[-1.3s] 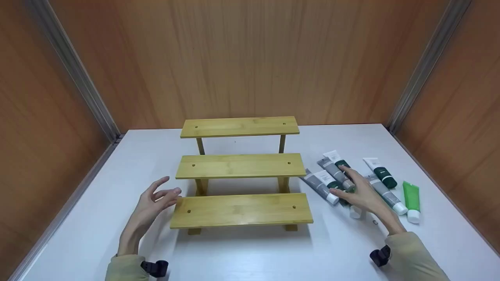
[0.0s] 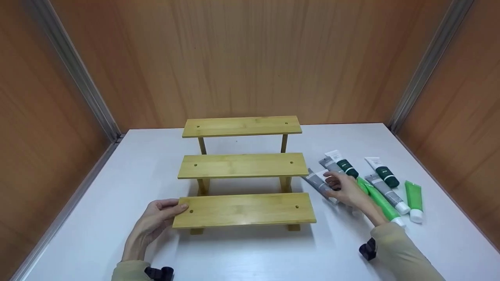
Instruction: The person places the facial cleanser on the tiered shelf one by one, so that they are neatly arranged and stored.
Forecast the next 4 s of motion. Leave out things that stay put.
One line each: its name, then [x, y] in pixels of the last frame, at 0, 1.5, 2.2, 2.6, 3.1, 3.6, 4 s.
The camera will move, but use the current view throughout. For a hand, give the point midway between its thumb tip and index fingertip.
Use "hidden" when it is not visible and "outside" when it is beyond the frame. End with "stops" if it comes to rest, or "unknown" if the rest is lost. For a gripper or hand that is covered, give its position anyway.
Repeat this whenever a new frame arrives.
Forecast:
gray tube with white cap: [319, 184] [316, 184] [318, 179] [318, 174] [318, 163] [316, 149] [308, 135]
right hand: [320, 184] [315, 187] [319, 182] [318, 178] [317, 169] [313, 154] [304, 140]

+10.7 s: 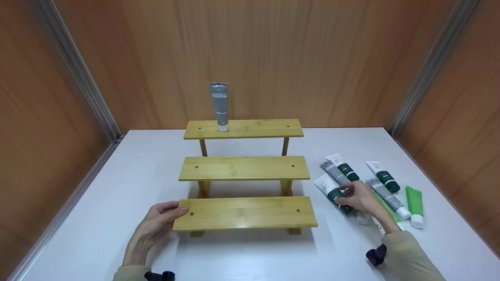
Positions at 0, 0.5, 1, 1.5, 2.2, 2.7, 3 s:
white and dark green tube: [333, 192] [333, 186] [332, 178] [333, 172] [329, 157] [320, 143] [314, 134]
right hand: [334, 195] [335, 190] [335, 184] [331, 179] [325, 163] [315, 148] [307, 140]

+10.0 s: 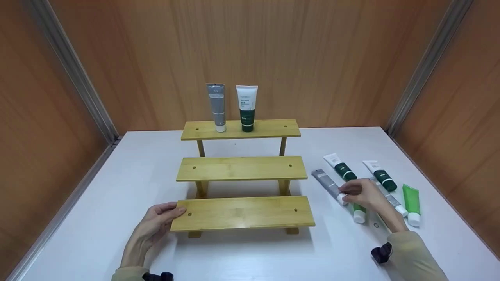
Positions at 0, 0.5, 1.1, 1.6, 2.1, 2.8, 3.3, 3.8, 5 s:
gray tube with white cap: [330, 186] [331, 188] [324, 186] [323, 186] [324, 186] [324, 182] [325, 176] [323, 167] [320, 142]
right hand: [337, 194] [331, 192] [328, 189] [326, 192] [326, 193] [329, 191] [330, 187] [323, 180] [311, 155]

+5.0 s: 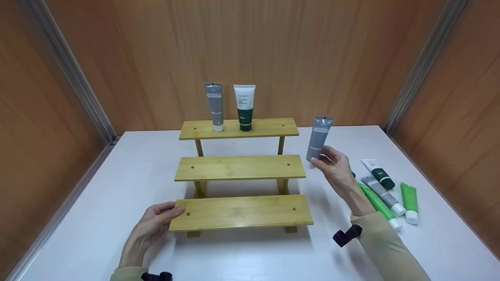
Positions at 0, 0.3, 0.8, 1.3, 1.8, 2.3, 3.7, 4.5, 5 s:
gray tube with white cap: [318, 140] [313, 134] [304, 123] [293, 114] [286, 108] [282, 107] stops
right hand: [309, 154] [304, 146] [297, 135] [288, 126] [281, 120] [276, 119] [275, 117] [323, 155] [347, 184]

